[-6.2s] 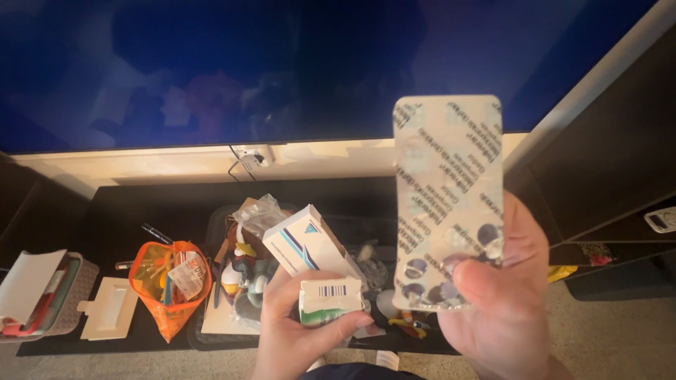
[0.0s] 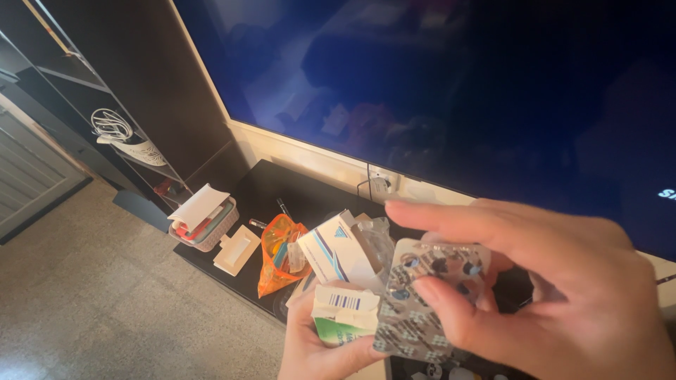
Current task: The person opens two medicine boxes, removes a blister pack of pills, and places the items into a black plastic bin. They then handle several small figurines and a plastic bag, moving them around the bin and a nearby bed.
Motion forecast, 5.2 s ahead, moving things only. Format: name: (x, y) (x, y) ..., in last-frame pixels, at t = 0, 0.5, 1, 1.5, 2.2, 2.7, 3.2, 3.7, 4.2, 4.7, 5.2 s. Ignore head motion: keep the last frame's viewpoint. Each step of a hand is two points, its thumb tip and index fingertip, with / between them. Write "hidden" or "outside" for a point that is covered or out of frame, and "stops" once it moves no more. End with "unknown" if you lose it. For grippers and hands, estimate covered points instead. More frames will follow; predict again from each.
blister pack of pills: (431, 301) (400, 277) (428, 292) (444, 307) (444, 338) (474, 357) (474, 327) (488, 342) (498, 338) (510, 334) (460, 290)
white and green medicine box: (346, 319) (349, 323) (346, 319) (381, 355) (375, 333) (382, 314) (411, 345) (422, 358) (430, 361) (430, 342) (433, 354)
white medicine box with blue stripes: (340, 253) (333, 251) (321, 256) (332, 294) (363, 255) (349, 244) (391, 269) (408, 280) (408, 270) stops
left hand: (391, 343)/(374, 310) (382, 336)/(364, 300) (397, 330)/(370, 297) (419, 359)/(387, 318) (402, 313)/(395, 288) (379, 280)/(390, 274) (418, 332)/(425, 301) (428, 341)/(443, 326) (415, 316)/(431, 318) (430, 324)/(441, 305) (435, 330)/(447, 314)
right hand: (559, 282)/(537, 226) (432, 272)/(450, 247) (524, 347)/(495, 345) (494, 306)/(497, 271) (487, 320)/(484, 297) (437, 302)/(420, 293) (426, 343)/(428, 312) (440, 353)/(443, 344) (465, 313)/(454, 317) (502, 275)/(489, 282) (472, 266)/(486, 254)

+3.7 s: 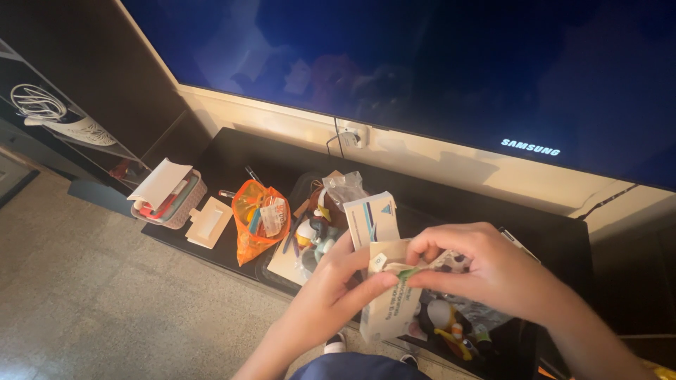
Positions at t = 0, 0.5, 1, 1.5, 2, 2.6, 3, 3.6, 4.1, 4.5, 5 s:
blister pack of pills: (452, 269) (460, 263) (470, 256) (422, 224) (413, 234) (405, 245) (416, 295) (419, 297) (426, 303) (413, 301) hidden
white and green medicine box: (391, 293) (399, 294) (399, 278) (401, 288) (403, 301) (402, 321) (402, 357) (402, 357) (404, 357) (399, 351) (389, 298)
white medicine box with blue stripes: (372, 222) (374, 214) (372, 210) (376, 209) (373, 218) (374, 235) (383, 282) (384, 283) (391, 280) (386, 275) (361, 235)
left hand: (394, 275)/(409, 261) (382, 256)/(400, 257) (398, 261)/(407, 243) (402, 265)/(413, 250) (407, 270)/(402, 267) (402, 282)/(414, 279) (407, 331)/(409, 336) (407, 333)/(398, 339) (414, 343)/(412, 330) (408, 332)/(404, 327) (382, 270)/(392, 272)
right hand: (409, 287)/(411, 278) (428, 245)/(417, 250) (461, 203)/(449, 211) (432, 199)/(445, 184) (387, 227)/(377, 198) (394, 254)/(382, 219) (404, 308)/(402, 271) (407, 307)/(403, 275) (407, 318)/(408, 284) (396, 318)/(395, 285) (394, 310)/(390, 245)

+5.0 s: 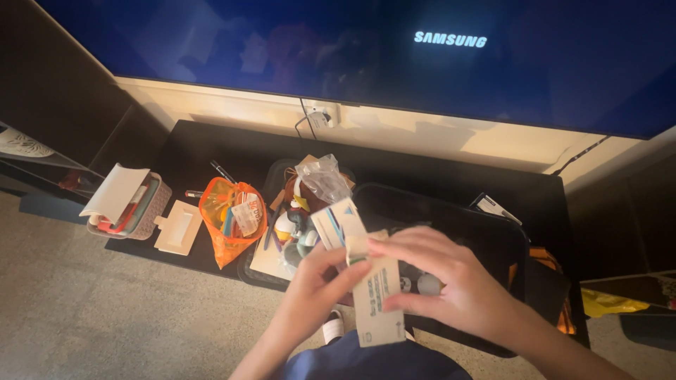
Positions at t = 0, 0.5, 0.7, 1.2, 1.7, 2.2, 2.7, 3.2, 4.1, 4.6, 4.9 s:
white and green medicine box: (377, 298) (388, 296) (388, 297) (397, 319) (383, 286) (379, 238) (381, 241) (378, 243) (361, 238) (349, 234) (347, 235)
white medicine box with blue stripes: (340, 230) (338, 220) (339, 220) (338, 224) (315, 209) (310, 202) (305, 204) (314, 216) stops
left hand: (367, 266)/(378, 265) (387, 287)/(390, 257) (390, 296)/(388, 270) (393, 324)/(393, 278) (383, 300)/(373, 271) (357, 243)/(352, 207) (353, 242)/(347, 211) (334, 246)/(350, 221) (328, 225)/(340, 243) (318, 219)/(348, 233) (317, 220)/(346, 235)
right hand: (383, 311)/(371, 243) (383, 280)/(381, 246) (396, 259)/(379, 248) (411, 251)/(394, 243) (399, 262)/(386, 234) (371, 282)/(384, 172) (378, 282)/(368, 185) (383, 285)/(368, 184) (353, 303)/(350, 195) (333, 312)/(344, 193) (344, 273)/(342, 196)

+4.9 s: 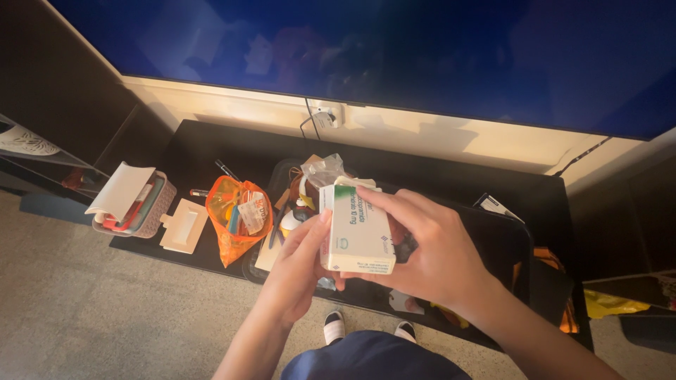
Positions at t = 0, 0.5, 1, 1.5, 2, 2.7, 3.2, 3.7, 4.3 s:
white and green medicine box: (359, 228) (346, 243) (268, 266) outside outside hidden hidden hidden hidden
white medicine box with blue stripes: (325, 206) (311, 202) (252, 225) (229, 321) outside hidden hidden hidden hidden
left hand: (329, 214)/(357, 229) (301, 218)/(340, 221) (254, 240)/(294, 235) (224, 371)/(261, 333) outside unknown
right hand: (356, 265)/(356, 189) (357, 241)/(338, 201) (271, 288)/(250, 251) outside outside unknown

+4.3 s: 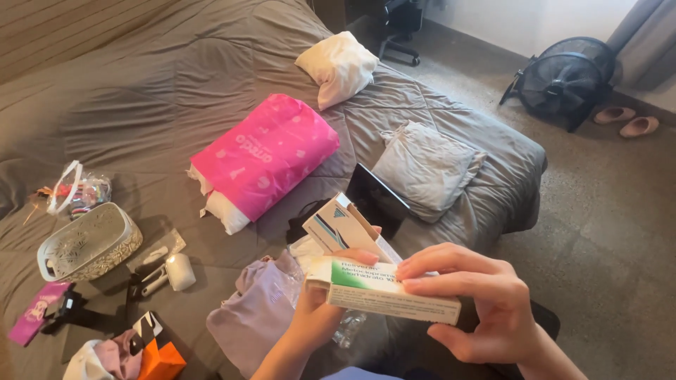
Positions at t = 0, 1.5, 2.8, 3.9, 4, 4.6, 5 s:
white and green medicine box: (389, 290) (323, 246) (331, 258) (331, 263) (332, 262) (329, 268) (333, 268)
white medicine box with blue stripes: (346, 232) (322, 200) (302, 219) (291, 221) (291, 221) (288, 228) (291, 229)
left hand: (363, 285)/(373, 263) (321, 281)/(337, 224) (327, 269)/(331, 239) (309, 270)/(323, 253) (312, 266)/(326, 249) (315, 273)/(322, 258) (319, 272)/(329, 254)
right hand: (425, 324)/(409, 290) (327, 281)/(343, 222) (347, 277)/(343, 247) (353, 274)/(359, 248) (354, 272)/(358, 245) (352, 277)/(356, 257) (358, 271)/(361, 252)

